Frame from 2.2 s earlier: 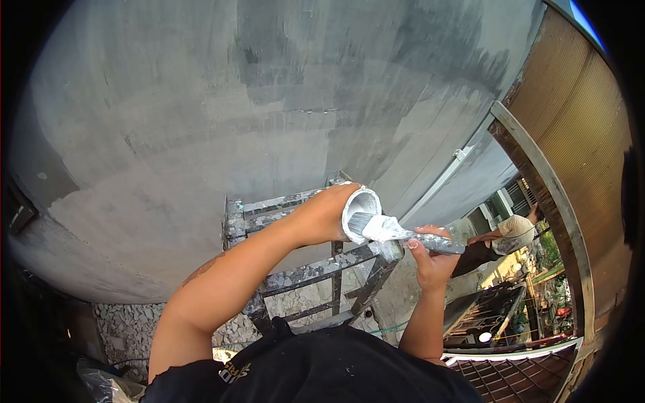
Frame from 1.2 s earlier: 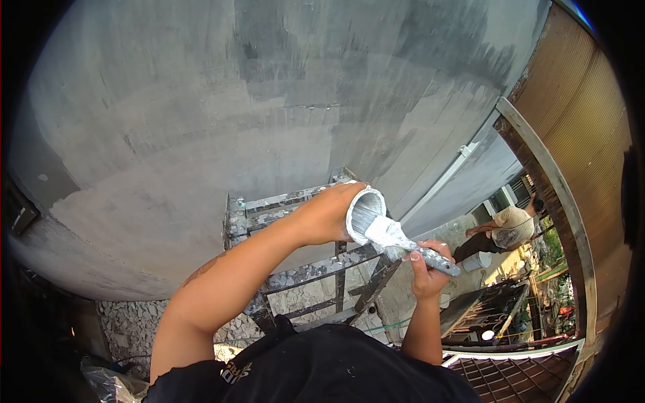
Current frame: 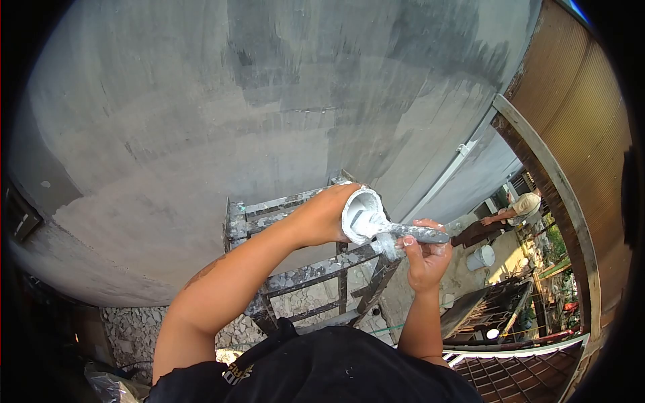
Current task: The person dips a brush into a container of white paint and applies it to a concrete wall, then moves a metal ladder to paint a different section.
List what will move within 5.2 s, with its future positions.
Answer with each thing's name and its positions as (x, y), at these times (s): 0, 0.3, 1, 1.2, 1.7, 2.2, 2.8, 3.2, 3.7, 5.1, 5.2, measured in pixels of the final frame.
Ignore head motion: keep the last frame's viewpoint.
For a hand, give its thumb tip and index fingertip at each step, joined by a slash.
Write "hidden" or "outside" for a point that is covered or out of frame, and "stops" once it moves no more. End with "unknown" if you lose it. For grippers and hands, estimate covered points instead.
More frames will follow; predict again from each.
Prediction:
paint-covered flat brush: (395, 230) (393, 231) (393, 236) (399, 234) (401, 227) (392, 220) (391, 228) (395, 232) (409, 232) (421, 232) (412, 237)
right hand: (408, 237)/(418, 224) (395, 240)/(402, 228) (402, 248)/(408, 236) (410, 244)/(416, 232) (414, 231)/(420, 222) (400, 223)/(405, 215) (399, 239)/(405, 229) (406, 247)/(411, 235) (429, 244)/(436, 232) (449, 252)/(455, 239) (438, 254)/(445, 242)

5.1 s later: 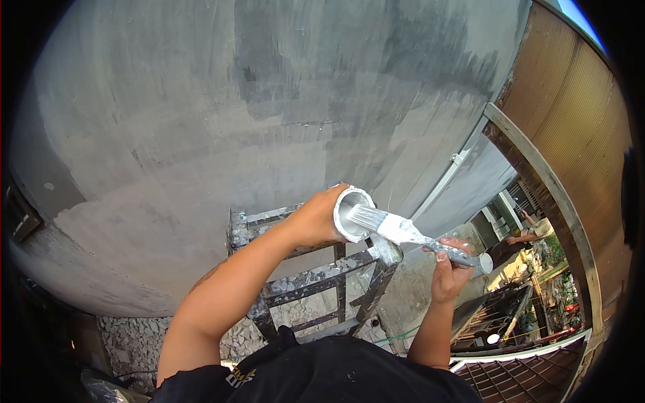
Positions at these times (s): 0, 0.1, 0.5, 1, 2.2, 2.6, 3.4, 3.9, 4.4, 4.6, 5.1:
paint-covered flat brush: (415, 237) (407, 242) (405, 243) (399, 250) (423, 241) (419, 246) (414, 237) (392, 237) (392, 239) (396, 236) (392, 229)
right hand: (442, 255)/(447, 242) (432, 257)/(438, 245) (425, 252)/(430, 242) (417, 268)/(417, 265) (453, 262)/(446, 258) (443, 268)/(440, 258) (428, 255)/(433, 248) (403, 255)/(409, 249) (412, 257)/(414, 249) (417, 252)/(418, 244) (412, 244)/(413, 238)

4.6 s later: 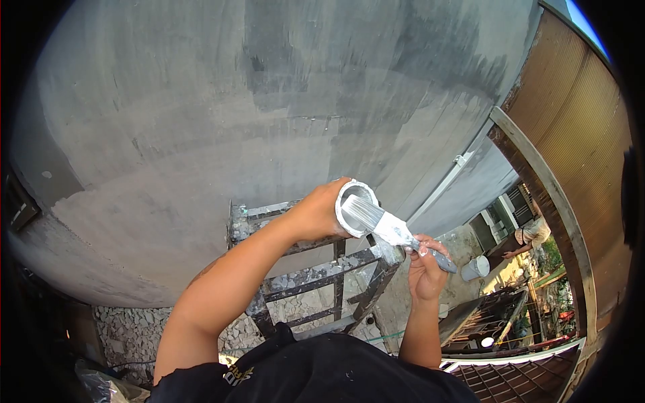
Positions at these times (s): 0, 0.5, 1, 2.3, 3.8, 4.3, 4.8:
right hand: (422, 252)/(423, 245) (417, 244)/(419, 238) (420, 242)/(418, 236) (432, 252)/(424, 239) (393, 241)/(412, 224) (390, 243)/(408, 223) (383, 238)/(407, 218)

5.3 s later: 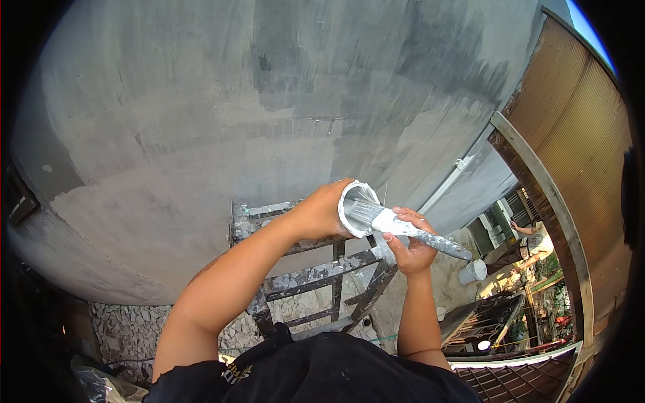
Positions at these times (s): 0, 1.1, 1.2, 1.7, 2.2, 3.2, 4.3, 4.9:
small white paint cup: (357, 209) (357, 210) (357, 209) (358, 210) (360, 211) (358, 208) (346, 188) (334, 168)
paint-covered flat brush: (405, 229) (395, 223) (397, 228) (412, 239) (421, 237) (427, 226) (446, 140) (394, 129)
left hand: (361, 238)/(363, 192) (359, 239)/(363, 194) (359, 237)/(362, 194) (361, 239)/(364, 194) (361, 238)/(365, 194) (362, 235)/(364, 193) (360, 216)/(347, 171) (355, 190)/(331, 155)
right hand: (383, 234)/(399, 217) (368, 234)/(379, 215) (371, 236)/(384, 218) (388, 247)/(407, 232) (401, 248)/(419, 228) (413, 239)/(430, 215) (416, 149)/(405, 119) (368, 151)/(351, 125)

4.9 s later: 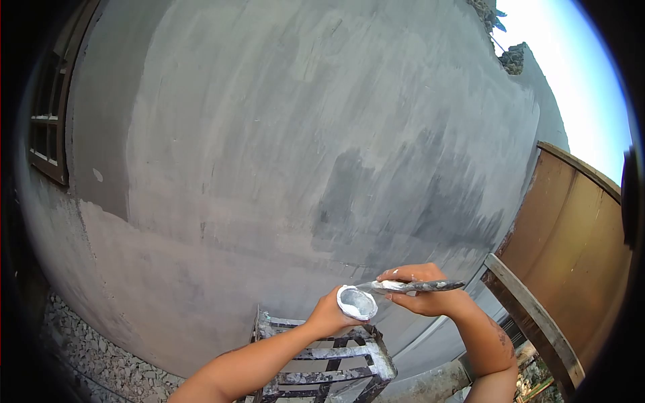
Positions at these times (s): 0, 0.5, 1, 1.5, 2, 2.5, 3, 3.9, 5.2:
small white paint cup: (356, 303) (350, 299) (348, 297) (354, 304) (357, 307) (359, 309) (358, 309) (359, 314) (361, 316)
paint-covered flat brush: (406, 287) (411, 286) (424, 255) (389, 135) (334, 45) (351, 50) (298, 207) (305, 280) (272, 239)
left hand: (369, 321)/(355, 294) (363, 316)/(348, 289) (362, 315)/(347, 288) (365, 323)/(351, 294) (367, 325)/(356, 296) (368, 328)/(358, 298) (366, 329)/(357, 298) (367, 334)/(361, 302) (367, 336)/(362, 304)
right hand: (388, 299)/(381, 282) (395, 299)/(383, 281) (407, 270)/(397, 248) (369, 152)/(358, 127) (336, 48)/(316, 37) (341, 66)/(328, 50) (304, 198)/(289, 191) (309, 265)/(293, 257) (273, 226)/(257, 216)

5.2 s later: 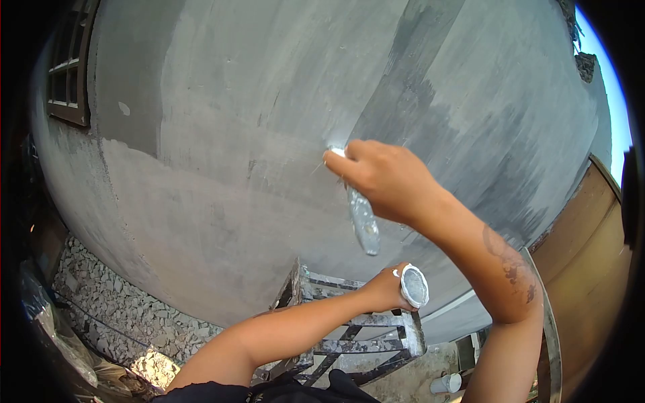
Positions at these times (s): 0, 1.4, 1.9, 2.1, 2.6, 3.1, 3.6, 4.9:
paint-covered flat brush: (352, 191) (375, 48) (310, 106) (291, 129) (299, 98) outside hidden outside
right hand: (354, 175)/(338, 160) (348, 60)/(334, 39) (311, 114)/(293, 100) (297, 117)/(287, 107) (295, 92)/(284, 80) outside outside outside

